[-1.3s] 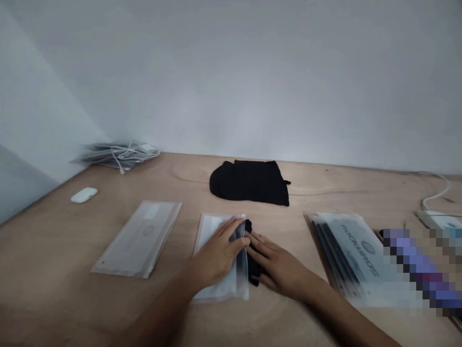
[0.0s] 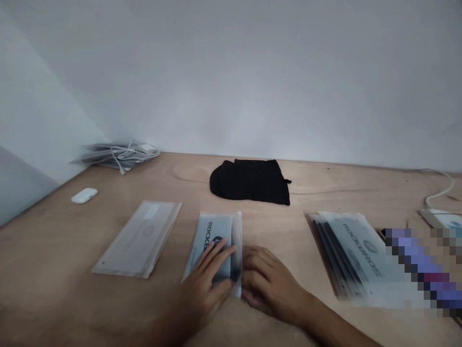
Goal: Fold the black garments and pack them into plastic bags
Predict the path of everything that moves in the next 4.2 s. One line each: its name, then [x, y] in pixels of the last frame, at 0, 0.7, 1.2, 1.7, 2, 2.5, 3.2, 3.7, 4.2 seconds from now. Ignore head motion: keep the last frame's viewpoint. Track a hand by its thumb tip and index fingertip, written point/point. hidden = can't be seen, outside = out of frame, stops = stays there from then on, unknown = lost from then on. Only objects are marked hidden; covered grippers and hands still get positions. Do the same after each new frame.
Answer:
frosted ROCKBROS zip bag: [214, 254] [234, 276] [240, 266] [357, 249] [369, 258] [360, 257] [368, 256] stops
black fabric balaclava: [250, 181] [250, 181] [250, 181] [250, 181] [250, 181] [250, 181] [251, 181] [249, 202] [255, 277]
left hand: [222, 282]/[237, 270] [248, 326]/[260, 317] [259, 279]/[259, 243] [229, 246]/[226, 226] [229, 247]/[227, 226] [229, 246]/[226, 226] [227, 200]/[231, 198] [218, 223]/[224, 227] [198, 282]/[205, 284]
right hand: [243, 292]/[241, 287] [264, 229]/[260, 234] [259, 251]/[260, 255] [375, 229]/[371, 227] [372, 231]/[368, 216] [332, 240]/[330, 220] [283, 209]/[278, 200] [296, 229]/[295, 233] unknown

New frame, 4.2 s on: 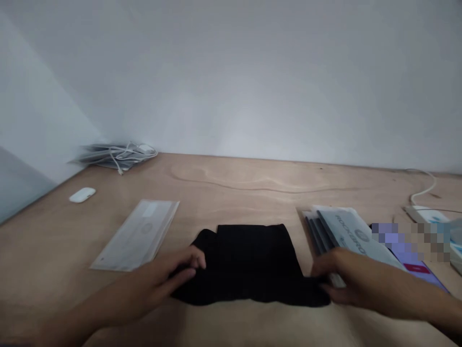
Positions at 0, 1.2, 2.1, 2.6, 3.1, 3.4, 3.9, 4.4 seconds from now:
black fabric balaclava: [247, 266] [235, 249] [240, 250] [259, 250] [238, 268] [237, 264] [240, 265] [243, 258]
left hand: [194, 272]/[201, 275] [197, 244]/[193, 234] [198, 250]/[197, 219] [245, 238]/[253, 236] [217, 282]/[222, 271] [226, 319]/[238, 285] [217, 286]/[231, 268] [238, 266]/[243, 240]

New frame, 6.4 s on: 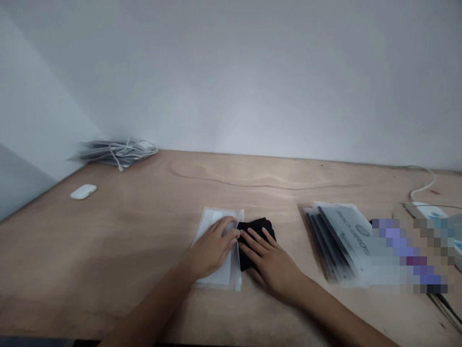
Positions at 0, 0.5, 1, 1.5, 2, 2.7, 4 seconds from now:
black fabric balaclava: [256, 245] [249, 248] [246, 247] [239, 250] hidden hidden hidden
frosted ROCKBROS zip bag: [218, 248] [216, 250] [216, 248] [218, 249] [219, 251] [216, 253] [373, 248]
left hand: [233, 239]/[241, 238] [236, 243]/[243, 242] [236, 241]/[241, 241] [237, 242]/[243, 243] [239, 246]/[249, 237] [229, 292]/[243, 267] [221, 235]/[221, 227]
right hand: [249, 268]/[235, 245] [248, 277]/[233, 247] [254, 279]/[241, 244] [240, 264]/[228, 252] [247, 267]/[235, 262] [245, 280]/[247, 286] [374, 210]/[371, 211]

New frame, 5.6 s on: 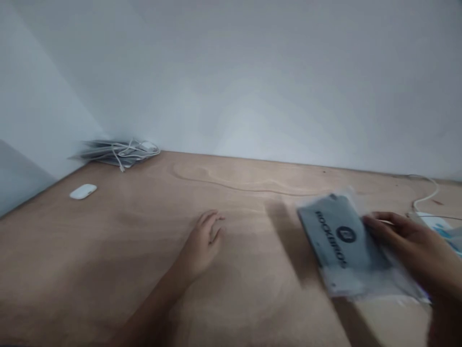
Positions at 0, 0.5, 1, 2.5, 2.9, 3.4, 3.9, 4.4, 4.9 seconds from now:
black fabric balaclava: hidden hidden hidden [258, 253] [266, 263] [282, 242] [285, 245] [248, 240] [246, 238]
frosted ROCKBROS zip bag: hidden [239, 279] [234, 280] [228, 256] [225, 260] [172, 266] [148, 250] stops
left hand: [221, 227]/[227, 220] [240, 219]/[241, 229] [236, 221]/[237, 229] [251, 234]/[252, 218] [250, 244]/[255, 222] [224, 255]/[222, 229] [174, 278]/[180, 271] [218, 231]/[218, 213] [208, 216]/[208, 199]

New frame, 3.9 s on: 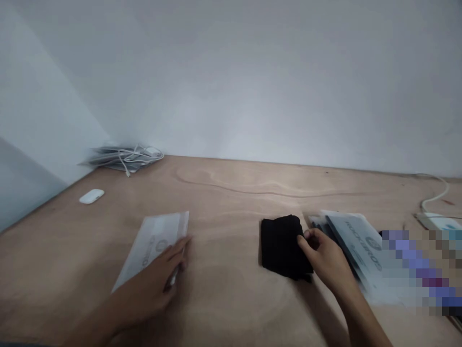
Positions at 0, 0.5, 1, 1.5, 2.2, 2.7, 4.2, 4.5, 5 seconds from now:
frosted ROCKBROS zip bag: [359, 253] [359, 253] [359, 253] [359, 253] [359, 253] [359, 253] [336, 247] [268, 306] [248, 307]
black fabric balaclava: [284, 248] [248, 241] [247, 241] [244, 266] [247, 259] [247, 247] [247, 264] stops
left hand: [178, 280]/[184, 273] [220, 234]/[220, 216] [210, 219]/[210, 202] [197, 249]/[192, 261] [231, 256]/[240, 237] [229, 272]/[239, 242] [201, 252]/[205, 235] [240, 263]/[246, 262] [222, 258]/[226, 275]
right hand: [295, 236]/[300, 242] [275, 242]/[274, 240] [287, 227]/[287, 224] [319, 243]/[316, 251] [266, 256]/[261, 236] [265, 267]/[261, 238] [360, 228]/[361, 241] [255, 267]/[256, 270] [246, 268]/[247, 278]

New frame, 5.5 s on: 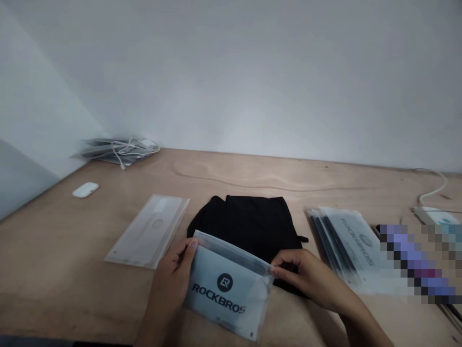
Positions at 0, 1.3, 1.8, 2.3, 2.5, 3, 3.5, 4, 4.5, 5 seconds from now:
frosted ROCKBROS zip bag: [226, 285] hidden [149, 229] stops
black fabric balaclava: hidden [262, 244] [252, 241] [250, 237] [244, 212] [244, 214] [249, 240] [245, 242] stops
right hand: [269, 272]/[270, 281] [271, 239]/[263, 240] [261, 237]/[260, 240] [277, 225]/[278, 233] [288, 208]/[291, 216] [280, 200]/[278, 197] [329, 283]/[312, 263] [269, 268]/[262, 241] [292, 245]/[285, 227] unknown

